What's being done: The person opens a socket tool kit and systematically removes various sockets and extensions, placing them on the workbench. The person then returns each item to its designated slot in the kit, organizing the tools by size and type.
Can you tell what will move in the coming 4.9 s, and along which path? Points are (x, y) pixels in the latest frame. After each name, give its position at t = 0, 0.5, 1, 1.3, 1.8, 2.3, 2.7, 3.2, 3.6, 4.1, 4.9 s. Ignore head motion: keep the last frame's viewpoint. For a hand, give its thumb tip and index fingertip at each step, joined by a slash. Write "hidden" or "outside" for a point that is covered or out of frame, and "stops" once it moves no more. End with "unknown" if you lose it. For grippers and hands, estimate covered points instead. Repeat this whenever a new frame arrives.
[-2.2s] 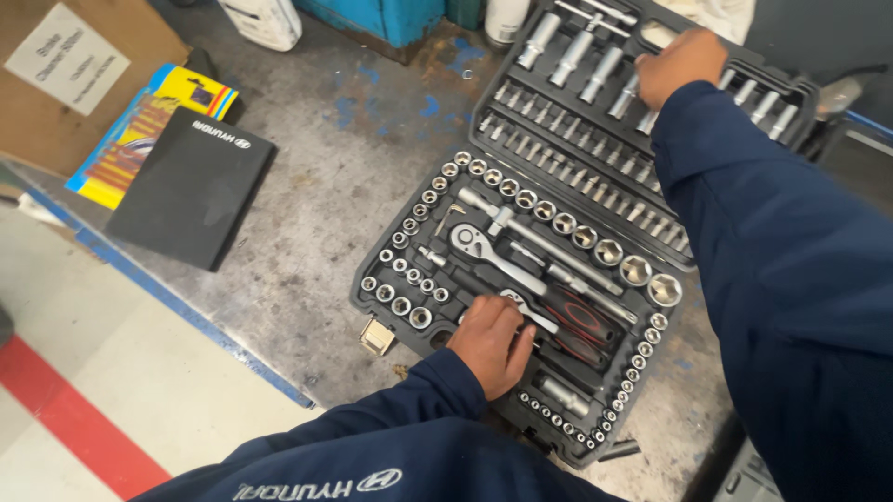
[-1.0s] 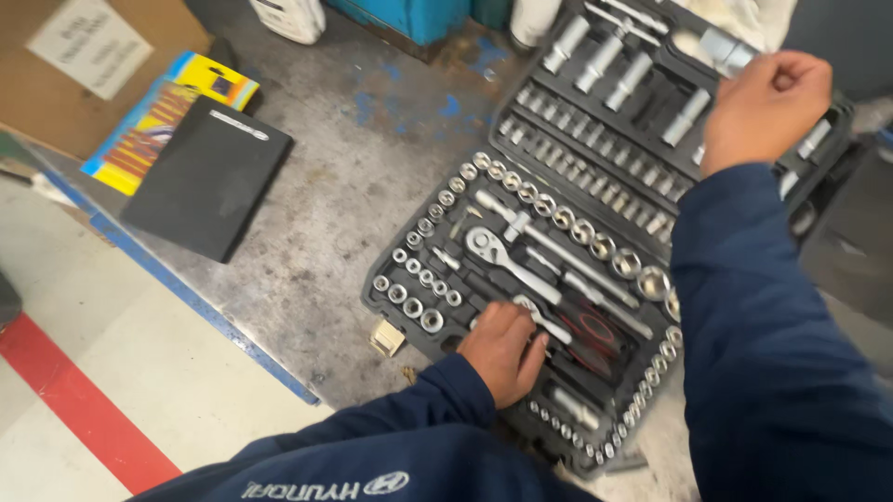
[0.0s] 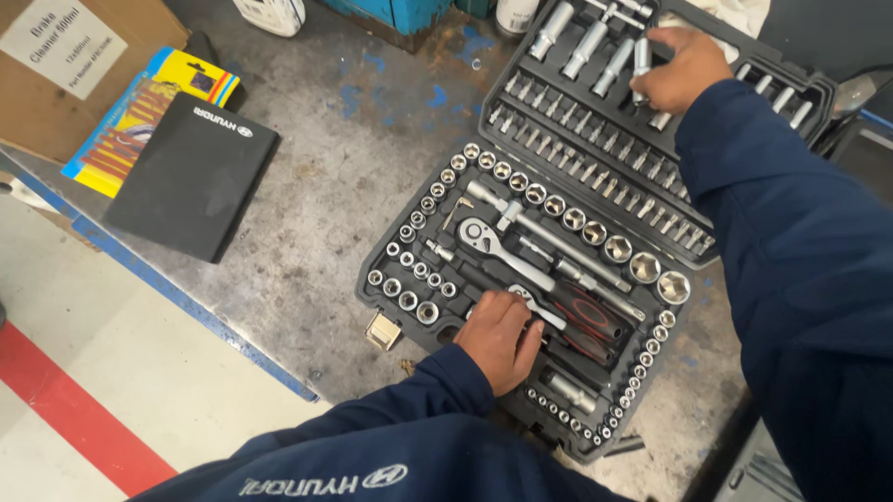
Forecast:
large chrome deep socket: (642, 67) (662, 62) (651, 73) (648, 75) (647, 80) stops
right hand: (635, 84)/(653, 34) (646, 69)/(686, 34) (636, 83)/(678, 49) (637, 86)/(681, 49) (621, 107)/(647, 75) (674, 89)/(677, 66) (681, 126)/(687, 112) (778, 78)/(792, 80) (763, 76)/(809, 76) (773, 77)/(800, 70) (746, 57)/(760, 67)

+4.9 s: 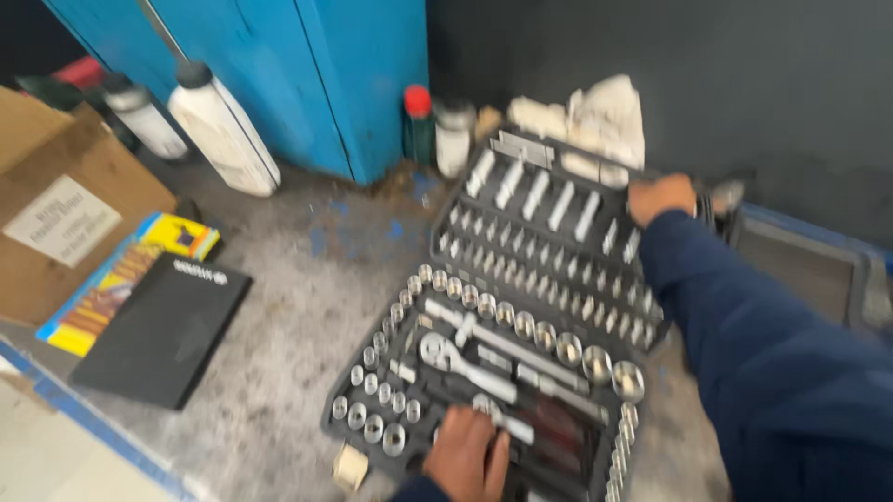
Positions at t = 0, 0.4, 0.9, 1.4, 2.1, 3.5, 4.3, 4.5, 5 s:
bunch of small chrome deep sockets: (670, 225) (670, 225) (670, 225) (670, 225) (670, 225) (745, 241) hidden hidden hidden
right hand: (639, 191)/(652, 197) (645, 195)/(652, 201) (639, 194)/(663, 204) (647, 187)/(659, 199) (706, 190)/(708, 213) (762, 182)/(742, 186) (696, 217)/(712, 213) stops

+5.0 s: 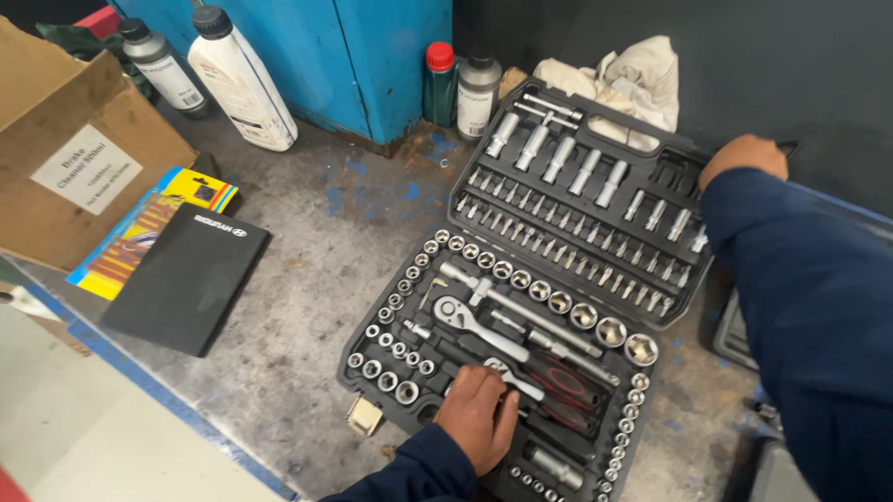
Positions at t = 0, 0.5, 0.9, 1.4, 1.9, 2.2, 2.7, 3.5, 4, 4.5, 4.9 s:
bunch of small chrome deep sockets: hidden hidden hidden hidden (372, 266) (339, 255) (379, 237) (328, 349) (310, 443) outside outside
slim chrome deep socket: hidden hidden hidden hidden hidden hidden hidden (324, 321) (382, 367) (316, 469) outside
left hand: (512, 398)/(503, 392) (511, 398)/(502, 394) (510, 402)/(499, 400) (503, 405)/(493, 402) (365, 302)/(365, 289) (335, 274)/(329, 261) (290, 272)/(305, 269) (303, 301)/(336, 305) (295, 345)/(305, 393) (297, 500)/(296, 473) outside/(283, 488)
right hand: (713, 171)/(734, 166) (724, 171)/(749, 183) (710, 196)/(729, 208) (696, 204)/(697, 186) (372, 274)/(373, 272) (334, 266)/(336, 264) (377, 221)/(360, 206) (286, 340)/(279, 283) (370, 315)/(357, 296) (311, 454)/(305, 433) outside

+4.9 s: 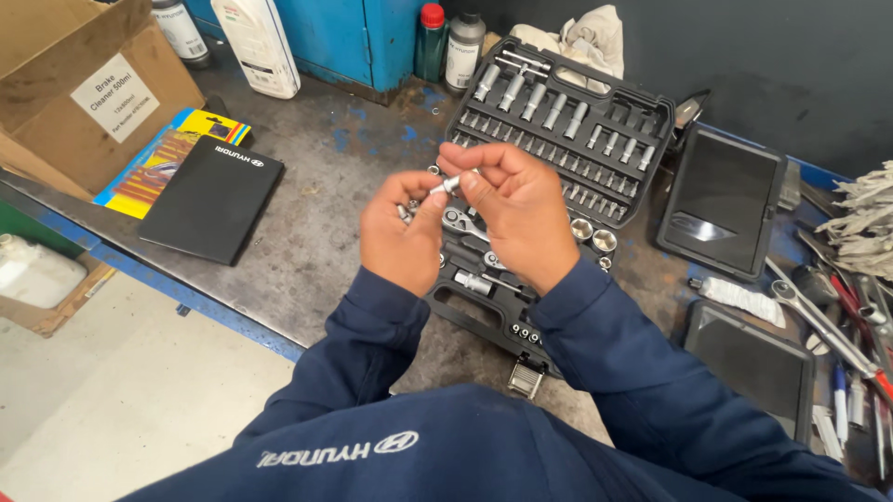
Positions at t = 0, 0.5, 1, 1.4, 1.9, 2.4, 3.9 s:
bunch of small chrome deep sockets: (407, 211) (422, 162) (451, 145) (464, 144) (489, 157) (466, 249) (491, 258)
slim chrome deep socket: (452, 183) (494, 133) (520, 113) (532, 111) (554, 118) (644, 171) (661, 112)
left hand: (442, 197)/(441, 189) (467, 141)/(462, 110) (500, 130)/(495, 102) (512, 129)/(506, 106) (531, 154)/(519, 143) (482, 240)/(475, 230) (503, 251)/(500, 246)
right hand: (467, 180)/(459, 163) (521, 137)/(517, 116) (561, 112)/(547, 109) (571, 104)/(557, 95) (579, 121)/(573, 89) (655, 161)/(648, 152) (652, 121)/(662, 103)

